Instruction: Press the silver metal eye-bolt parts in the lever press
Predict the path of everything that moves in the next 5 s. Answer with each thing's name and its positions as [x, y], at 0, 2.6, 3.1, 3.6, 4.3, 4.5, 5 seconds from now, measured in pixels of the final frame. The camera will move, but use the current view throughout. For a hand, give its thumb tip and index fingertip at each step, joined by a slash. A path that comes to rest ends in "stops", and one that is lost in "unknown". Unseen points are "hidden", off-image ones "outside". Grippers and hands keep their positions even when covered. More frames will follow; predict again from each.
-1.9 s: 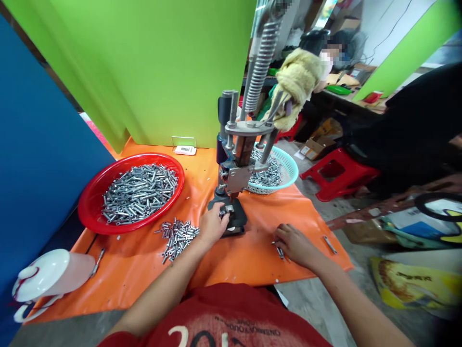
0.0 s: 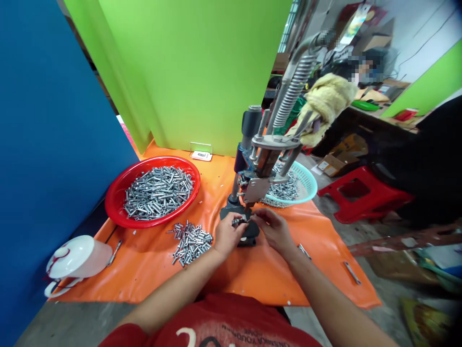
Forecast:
press lever wrapped in yellow cloth: [327, 104] hidden hidden [337, 236] [282, 222] [273, 216] [278, 230]

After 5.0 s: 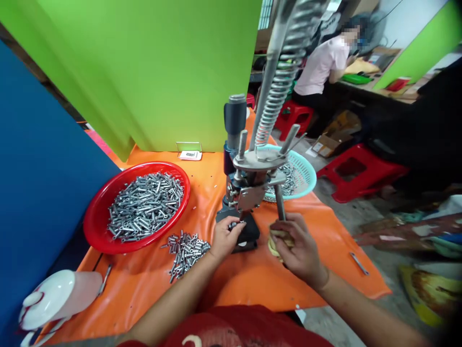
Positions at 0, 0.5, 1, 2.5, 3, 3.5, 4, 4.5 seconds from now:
press lever wrapped in yellow cloth: [280, 242] [392, 163] [329, 85] stops
silver eye-bolt part: [235, 225] [225, 238] hidden hidden hidden hidden hidden hidden
thin silver metal pin: hidden hidden hidden hidden hidden [281, 249] [251, 225] hidden
left hand: [244, 224]/[243, 225] [230, 222]/[227, 229] [202, 246]/[205, 241] [240, 236]/[238, 219] [238, 227]/[239, 221] [250, 240]/[252, 230] [246, 234]/[244, 226] [241, 224]/[242, 222]
right hand: [277, 237]/[273, 228] [374, 136]/[323, 169] [282, 204]/[277, 200] [247, 230]/[245, 227] [261, 228]/[261, 225] [291, 254]/[289, 255] [252, 228]/[251, 226] [243, 222]/[244, 222]

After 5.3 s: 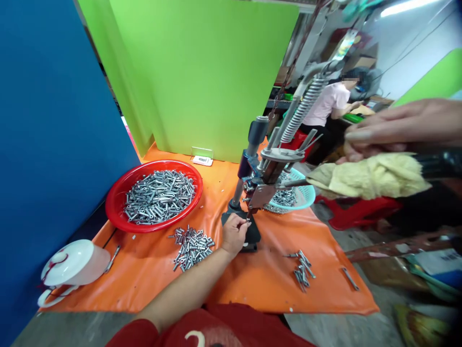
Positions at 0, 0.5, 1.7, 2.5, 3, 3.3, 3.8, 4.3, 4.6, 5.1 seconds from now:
press lever wrapped in yellow cloth: [372, 176] hidden [274, 228] [328, 120] stops
silver eye-bolt part: hidden hidden hidden hidden [219, 239] [227, 237] [242, 232] [241, 223] [241, 224] [256, 244]
left hand: [247, 222]/[246, 229] [248, 225]/[245, 222] [250, 228]/[245, 223] [213, 239]/[212, 238] [219, 247]/[219, 243] [228, 237]/[225, 235] [248, 234]/[243, 229] [242, 228]/[243, 222] [242, 228]/[242, 221] [258, 245]/[258, 245]

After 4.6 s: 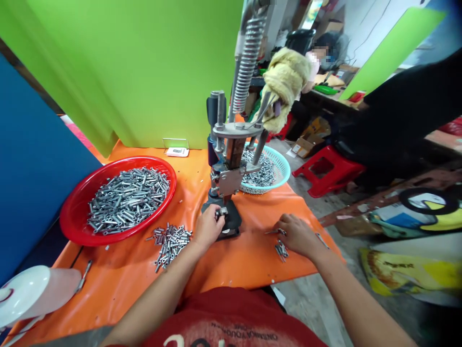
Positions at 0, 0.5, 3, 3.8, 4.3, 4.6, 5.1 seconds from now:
press lever wrapped in yellow cloth: [285, 85] [285, 85] [319, 206] [248, 212] [325, 169] [285, 86] [285, 86]
silver eye-bolt part: [220, 212] [236, 229] [222, 213] [222, 213] [196, 220] hidden hidden
left hand: [222, 216]/[221, 210] [236, 230]/[238, 230] [227, 215]/[223, 210] [230, 214]/[225, 209] [204, 225]/[204, 225] [200, 239]/[206, 237] [204, 251]/[209, 249]
right hand: [279, 231]/[274, 229] [244, 230]/[240, 229] [279, 195]/[289, 196] [250, 217]/[245, 209] [315, 143]/[294, 169] [270, 140]/[256, 145] [243, 217]/[241, 217]

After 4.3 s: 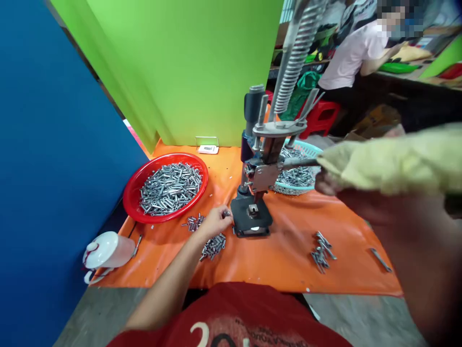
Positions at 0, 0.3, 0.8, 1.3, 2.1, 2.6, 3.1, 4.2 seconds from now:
press lever wrapped in yellow cloth: [397, 164] [343, 69] stops
silver eye-bolt part: hidden hidden [238, 245] [245, 231] [250, 214] stops
left hand: [234, 218]/[233, 219] [229, 231]/[235, 231] [233, 243]/[237, 243] [250, 235]/[252, 234] [256, 219]/[253, 212] [252, 212]/[252, 207] stops
right hand: [383, 133]/[349, 164] [317, 132]/[298, 139] [277, 215]/[273, 215] [257, 234]/[253, 232] [261, 215]/[260, 215] [264, 210]/[264, 207] [310, 242]/[311, 241] [290, 233]/[288, 231]

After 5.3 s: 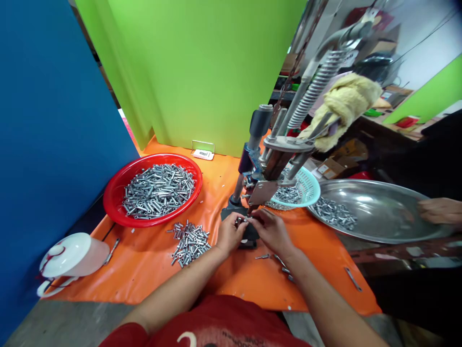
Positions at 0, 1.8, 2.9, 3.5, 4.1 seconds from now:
press lever wrapped in yellow cloth: [344, 106] hidden [345, 263] [278, 230] hidden
silver eye-bolt part: [242, 221] [242, 221] [244, 220] [245, 220] [209, 197]
left hand: [245, 222]/[245, 219] [248, 220]/[247, 221] [247, 223]/[243, 218] [249, 223]/[245, 217] [215, 200]/[213, 201]

